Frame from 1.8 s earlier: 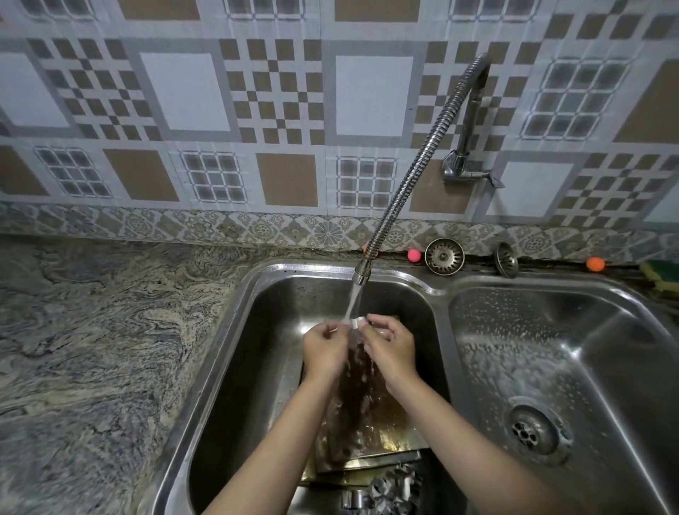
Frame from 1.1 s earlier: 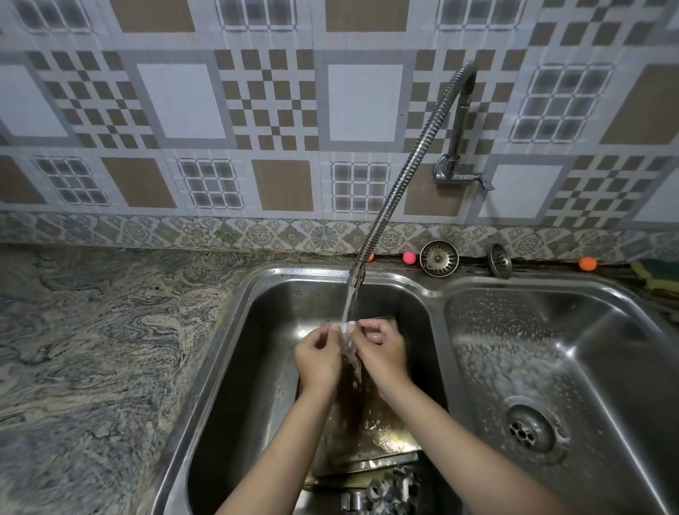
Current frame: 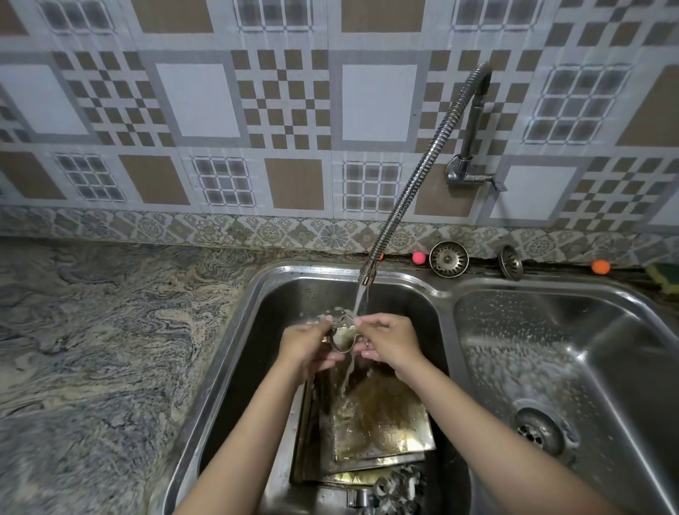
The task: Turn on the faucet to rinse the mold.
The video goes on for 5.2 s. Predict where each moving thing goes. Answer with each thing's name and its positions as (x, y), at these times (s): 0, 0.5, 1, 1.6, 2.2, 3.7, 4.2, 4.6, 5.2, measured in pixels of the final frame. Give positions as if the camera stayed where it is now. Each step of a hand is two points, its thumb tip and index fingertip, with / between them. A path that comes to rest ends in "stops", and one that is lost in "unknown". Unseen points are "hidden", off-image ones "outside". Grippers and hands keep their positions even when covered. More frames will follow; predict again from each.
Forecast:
heart-shaped metal cookie cutter: (343, 334) (353, 325) (514, 388) (521, 514) stops
lobed metal cookie cutter: hidden hidden hidden hidden (393, 499) (363, 324) (342, 325) (343, 325) (327, 328)
left hand: (334, 316)/(335, 332) (340, 306)/(347, 323) (347, 406)/(336, 397) (408, 513)/(404, 478) (381, 485)/(395, 478) (349, 328)/(345, 316) (329, 329)/(324, 318) (330, 329)/(325, 318) (315, 329)/(313, 317)
right hand: (354, 320)/(354, 322) (364, 318)/(365, 311) (526, 379)/(521, 369) (543, 514)/(525, 514) (502, 419)/(494, 408) (373, 323)/(374, 309) (352, 326)/(356, 312) (353, 326)/(356, 312) (339, 330)/(342, 316)

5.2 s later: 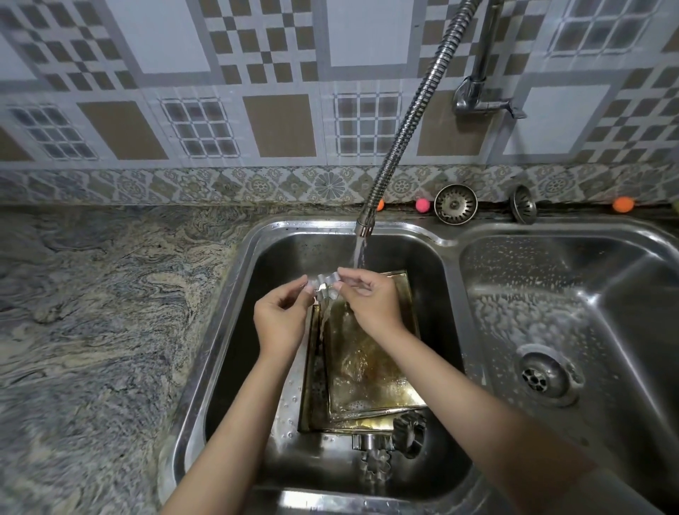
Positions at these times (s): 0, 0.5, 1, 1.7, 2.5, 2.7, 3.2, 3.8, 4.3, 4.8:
lobed metal cookie cutter: (324, 285) (363, 277) (374, 268) (348, 271) (524, 421) (525, 445) (537, 445) hidden hidden hidden
round metal cookie cutter: (410, 431) (410, 431) (410, 431) (410, 431) (410, 431) (410, 437) (405, 416) (372, 296) (374, 273) (352, 276)
left hand: (313, 287)/(309, 274) (347, 278)/(348, 267) (356, 266)/(357, 258) (329, 265)/(328, 258) (393, 452)/(399, 424) (410, 438)/(410, 414) (393, 401)/(401, 397) (361, 303)/(361, 289) (358, 267)/(358, 261) (342, 265)/(341, 260)
right hand: (338, 286)/(341, 271) (375, 273)/(376, 259) (384, 266)/(384, 254) (360, 266)/(359, 254) (535, 411)/(529, 403) (525, 436)/(521, 433) (507, 353)/(499, 342) (382, 302)/(385, 286) (387, 271)/(387, 262) (368, 278)/(368, 267)

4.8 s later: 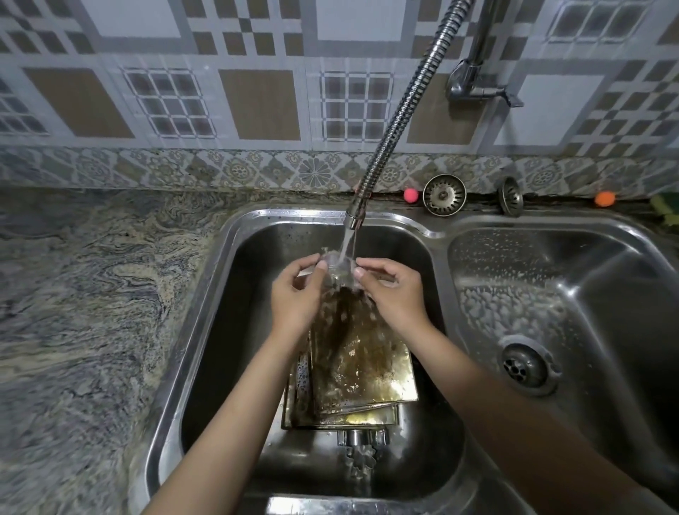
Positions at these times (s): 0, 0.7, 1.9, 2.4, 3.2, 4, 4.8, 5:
round metal cookie cutter: (338, 270) (358, 270) (319, 264) (445, 311) (512, 442) hidden hidden hidden
curved metal cookie cutter: (363, 436) (363, 436) (363, 436) (363, 436) (372, 422) (363, 287) (334, 271) (327, 270)
left hand: (329, 259)/(328, 253) (344, 258)/(345, 251) (303, 251)/(302, 246) (351, 348)/(349, 340) (357, 417)/(370, 407) (345, 290)/(345, 274) (318, 274)/(314, 261) (311, 272)/(306, 262)
right hand: (356, 272)/(356, 260) (375, 269)/(375, 258) (339, 267)/(337, 252) (474, 309)/(467, 294) (528, 374)/(514, 372) (379, 289)/(383, 275) (351, 277)/(352, 261) (347, 277)/(347, 261)

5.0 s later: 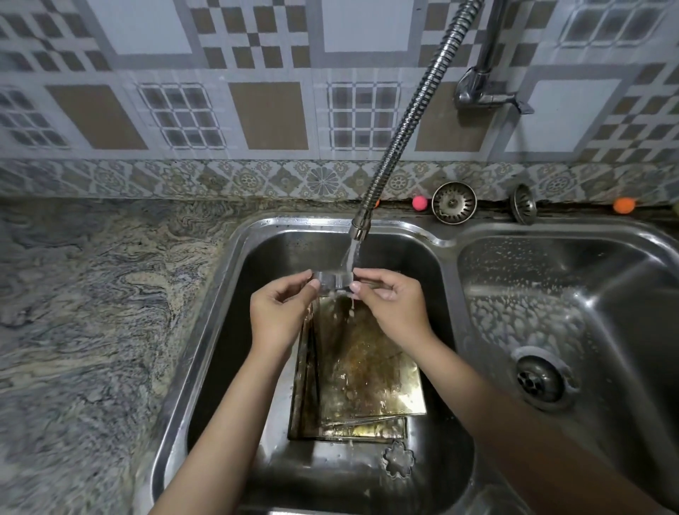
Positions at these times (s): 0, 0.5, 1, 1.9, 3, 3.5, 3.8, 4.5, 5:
curved metal cookie cutter: (333, 280) (367, 279) (380, 285) (336, 282) (525, 457) hidden hidden hidden hidden
scalloped flower metal cookie cutter: (398, 460) (398, 460) (398, 460) (398, 460) (413, 474) (422, 397) (389, 359) (356, 282) (355, 279)
left hand: (317, 282)/(312, 272) (352, 284)/(344, 272) (366, 296)/(353, 281) (315, 272)/(316, 276) (399, 469)/(425, 463) (406, 405)/(416, 358) (374, 361)/(371, 310) (342, 277)/(342, 269) (341, 273)/(341, 265)
right hand: (353, 287)/(353, 270) (385, 285)/(387, 269) (400, 296)/(403, 280) (358, 272)/(357, 269) (567, 447)/(562, 450) (486, 387)/(474, 369) (393, 348)/(382, 329) (364, 273)/(359, 268) (362, 275)/(358, 264)

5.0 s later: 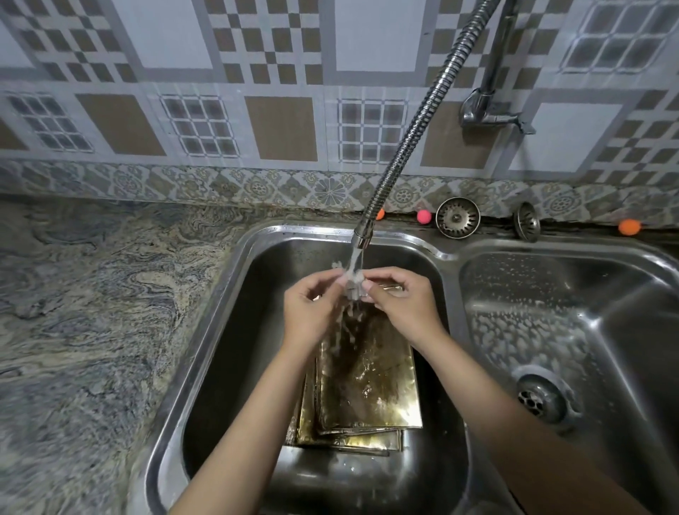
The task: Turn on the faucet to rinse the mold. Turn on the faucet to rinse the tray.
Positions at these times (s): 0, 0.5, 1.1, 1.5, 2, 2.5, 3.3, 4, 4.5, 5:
scalloped flower metal cookie cutter: (355, 286) (371, 285) (356, 285) (353, 284) (340, 284) (437, 303) (525, 413) stops
tarnished golden baking tray: (367, 366) (367, 366) (367, 366) (367, 366) (367, 366) (367, 366) (374, 361) (376, 358) (343, 323) (375, 344)
left hand: (343, 280)/(343, 272) (356, 280)/(358, 272) (345, 273)/(348, 268) (344, 270)/(347, 267) (330, 270)/(332, 266) (334, 316)/(333, 314) (332, 361)/(333, 339) (313, 337)/(317, 308) (279, 316)/(279, 290) (310, 324)/(317, 300)
right hand: (363, 283)/(360, 272) (379, 283)/(376, 272) (366, 281)/(362, 272) (365, 279)/(362, 271) (350, 282)/(349, 272) (451, 301)/(447, 288) (528, 461)/(521, 453) (351, 299)/(372, 268) (309, 354)/(293, 309) (340, 285)/(359, 254)

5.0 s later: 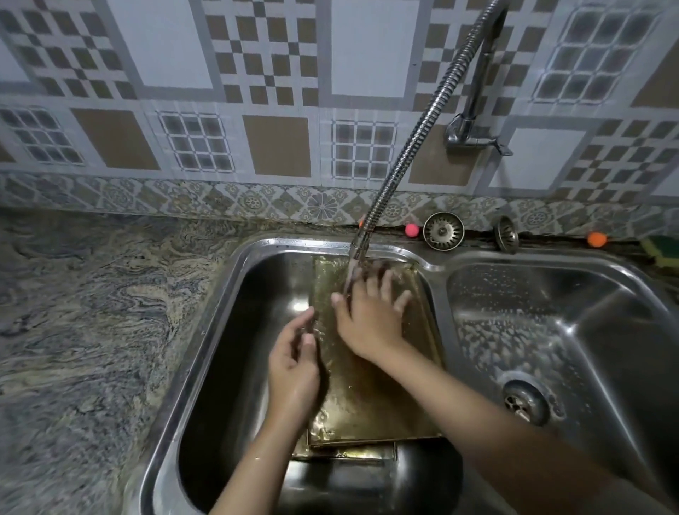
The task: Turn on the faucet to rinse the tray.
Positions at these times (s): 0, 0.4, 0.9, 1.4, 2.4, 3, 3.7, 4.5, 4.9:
tarnished golden baking tray: (373, 350) (336, 334) (360, 331) (341, 327) (370, 346) (346, 338) (372, 356) (338, 331) (349, 301)
left hand: (309, 333)/(316, 309) (270, 326)/(271, 301) (333, 312)/(332, 287) (308, 311)/(304, 275) (329, 320)/(325, 291) (292, 322)/(289, 291) (323, 334)/(321, 304) (278, 319)/(274, 293) (343, 303)/(342, 275)
right hand: (337, 295)/(354, 265) (372, 338)/(369, 295) (370, 333)/(374, 287) (332, 334)/(336, 294) (355, 283)/(372, 253) (322, 376)/(311, 327) (314, 327)/(311, 288) (383, 326)/(371, 296) (358, 350)/(357, 287)

